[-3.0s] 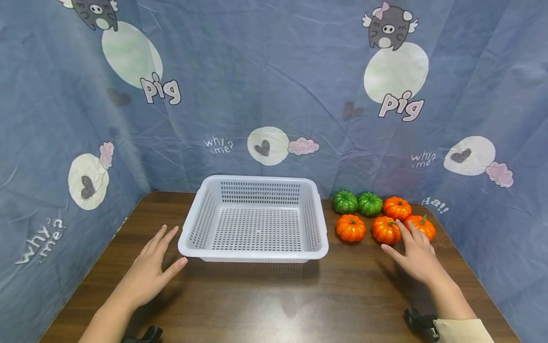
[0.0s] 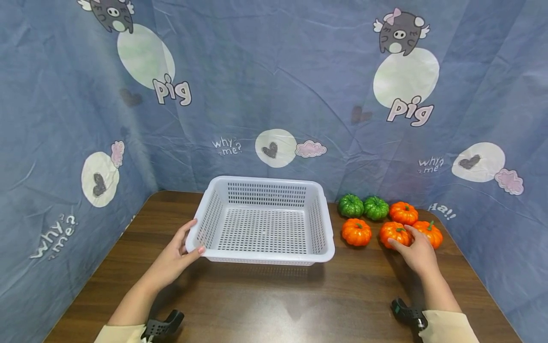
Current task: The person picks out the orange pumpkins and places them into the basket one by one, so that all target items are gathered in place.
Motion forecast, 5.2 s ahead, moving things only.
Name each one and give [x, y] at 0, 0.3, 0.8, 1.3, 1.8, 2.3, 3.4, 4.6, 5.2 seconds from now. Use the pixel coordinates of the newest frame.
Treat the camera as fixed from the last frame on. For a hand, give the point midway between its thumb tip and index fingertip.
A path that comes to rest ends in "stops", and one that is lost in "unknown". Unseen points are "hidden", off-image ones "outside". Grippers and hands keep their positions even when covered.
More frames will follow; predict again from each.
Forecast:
orange pumpkin: [395, 235] [396, 233] [395, 230] [387, 222] [369, 218] [336, 215] [277, 215] [233, 222] [233, 231]
right hand: [387, 232] [389, 230] [387, 226] [380, 219] [362, 216] [328, 213] [269, 213] [226, 217] [225, 226]

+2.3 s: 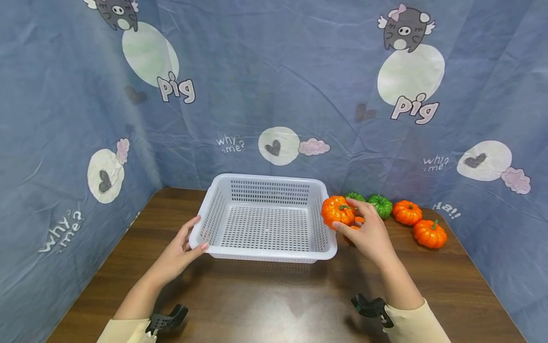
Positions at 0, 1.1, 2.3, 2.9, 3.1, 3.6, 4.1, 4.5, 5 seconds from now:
orange pumpkin: [338, 212] [279, 212] [236, 219] [235, 228] stops
right hand: [331, 211] [271, 210] [229, 214] [228, 223] [231, 224] [231, 226] [231, 226] [232, 224] [234, 217]

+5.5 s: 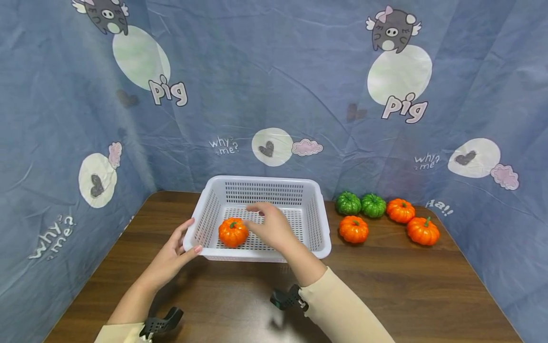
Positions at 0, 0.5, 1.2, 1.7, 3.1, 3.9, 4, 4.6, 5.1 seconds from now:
right hand: [238, 215] [255, 218] [284, 215] [304, 213] [350, 219] [349, 226] [349, 226] [349, 225] [353, 221]

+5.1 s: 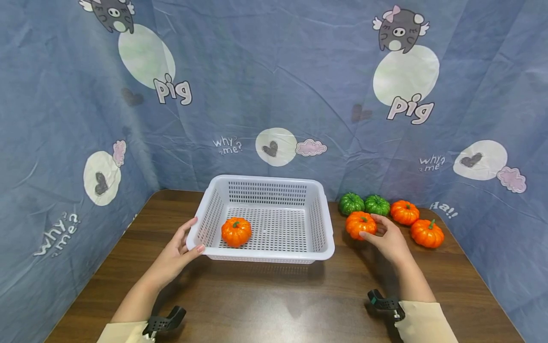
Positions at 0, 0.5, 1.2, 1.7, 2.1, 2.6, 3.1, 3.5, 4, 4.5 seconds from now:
orange pumpkin: [360, 226] [362, 222] [353, 215] [337, 206] [323, 198] [306, 192] [289, 194] [279, 198] [270, 202] [267, 209]
right hand: [356, 222] [357, 218] [348, 210] [333, 201] [319, 195] [301, 188] [284, 189] [273, 193] [263, 197] [261, 203]

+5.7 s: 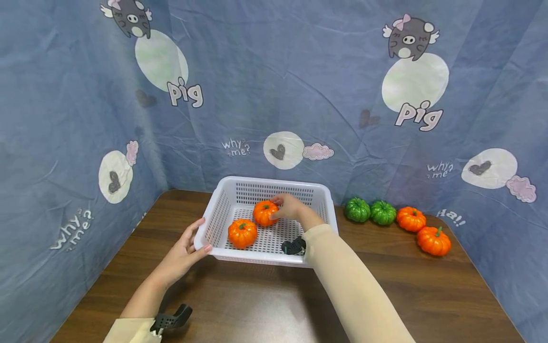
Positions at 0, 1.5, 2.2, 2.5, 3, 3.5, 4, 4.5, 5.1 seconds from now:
right hand: [263, 210] [281, 194] [307, 199] [322, 201] [348, 204] [373, 212] [399, 227] [418, 232] [434, 236]

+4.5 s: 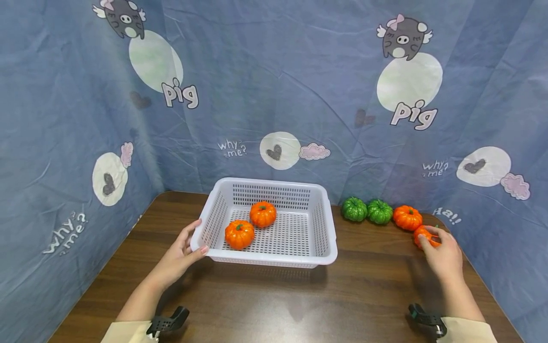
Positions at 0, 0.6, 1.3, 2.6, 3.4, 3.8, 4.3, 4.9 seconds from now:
orange pumpkin with long stem: [428, 238] [429, 238] [429, 239] [430, 240] [427, 238] [426, 235] [418, 231] [400, 226]
right hand: [414, 231] [430, 234] [427, 235] [427, 238] [422, 237] [422, 234] [414, 230] [398, 226]

